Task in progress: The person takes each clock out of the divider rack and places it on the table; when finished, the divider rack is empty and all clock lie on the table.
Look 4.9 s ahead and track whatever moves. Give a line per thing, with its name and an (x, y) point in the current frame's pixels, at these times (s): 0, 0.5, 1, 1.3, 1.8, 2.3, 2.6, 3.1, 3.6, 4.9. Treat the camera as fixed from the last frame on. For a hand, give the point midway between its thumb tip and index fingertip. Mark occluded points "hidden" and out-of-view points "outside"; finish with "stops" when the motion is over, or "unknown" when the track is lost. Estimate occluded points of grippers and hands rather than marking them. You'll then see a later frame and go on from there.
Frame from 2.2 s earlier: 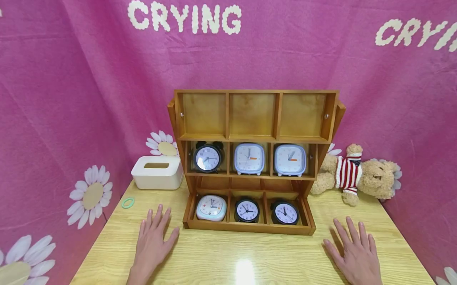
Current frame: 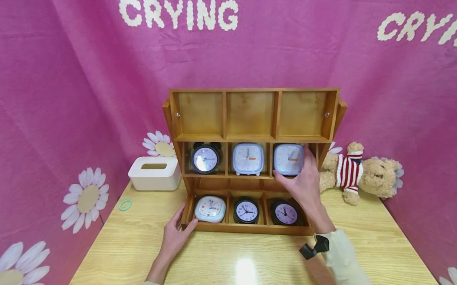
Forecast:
light blue square alarm clock: (289, 159) (291, 159) (296, 163) (307, 173) (332, 191) (342, 198) (344, 205) (339, 213) stops
right hand: (289, 158) (291, 156) (296, 162) (307, 171) (331, 188) (341, 193) (343, 201) (340, 210) (340, 209) (352, 200)

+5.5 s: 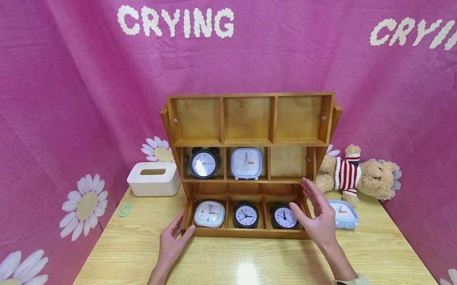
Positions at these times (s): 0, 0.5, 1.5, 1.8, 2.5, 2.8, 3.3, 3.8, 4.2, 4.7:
light blue square alarm clock: (246, 163) (246, 163) (246, 162) (244, 162) (244, 164) (245, 166) (256, 172) (276, 183) (296, 190) (330, 202)
right hand: (299, 191) (262, 179) (249, 162) (247, 162) (246, 163) (247, 165) (259, 171) (278, 181) (298, 188) (330, 199)

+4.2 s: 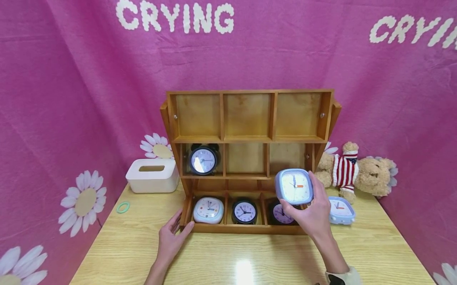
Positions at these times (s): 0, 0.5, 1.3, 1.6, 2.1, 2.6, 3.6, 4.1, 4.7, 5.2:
light blue square alarm clock: (294, 187) (328, 199) (375, 216) (381, 220) (376, 216) (376, 214) stops
right hand: (296, 184) (328, 196) (374, 214) (380, 216) (378, 214) (381, 215) (361, 198) (297, 193) (240, 184) (216, 170)

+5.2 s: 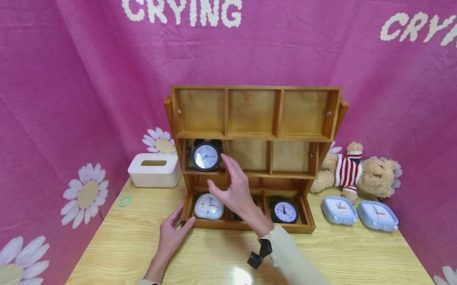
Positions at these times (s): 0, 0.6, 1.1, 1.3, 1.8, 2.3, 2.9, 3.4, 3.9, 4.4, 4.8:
black twin-bell alarm clock: (206, 156) (206, 156) (206, 156) (206, 155) (205, 157) (208, 162) (225, 177) (249, 192) (285, 206) (327, 222) (353, 234)
right hand: (219, 167) (211, 159) (209, 156) (208, 156) (208, 156) (210, 162) (227, 176) (250, 190) (285, 203) (326, 218) (353, 231)

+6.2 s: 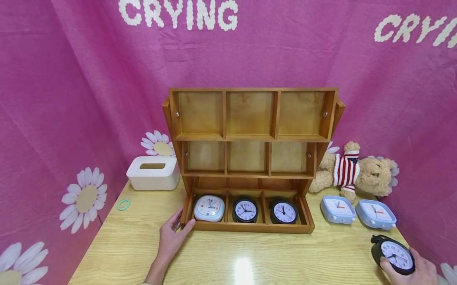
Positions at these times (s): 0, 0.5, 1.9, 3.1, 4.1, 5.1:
left hand: (193, 210) (193, 210) (194, 210) (199, 199) (219, 208) (218, 203)
right hand: (395, 251) (380, 230) (307, 217) stops

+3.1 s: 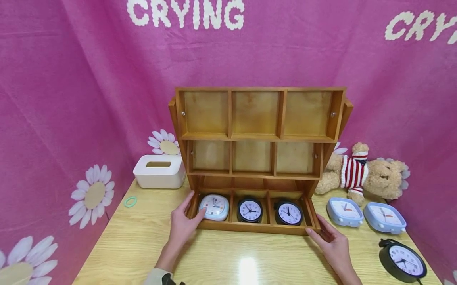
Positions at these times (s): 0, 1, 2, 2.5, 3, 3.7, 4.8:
pale blue rounded clock with colorful dial: (214, 207) (215, 206) (216, 203) (213, 199) (195, 205) (164, 202) (171, 202)
left hand: (204, 198) (223, 208) (222, 202) (217, 198) (201, 203) (171, 199) (175, 200)

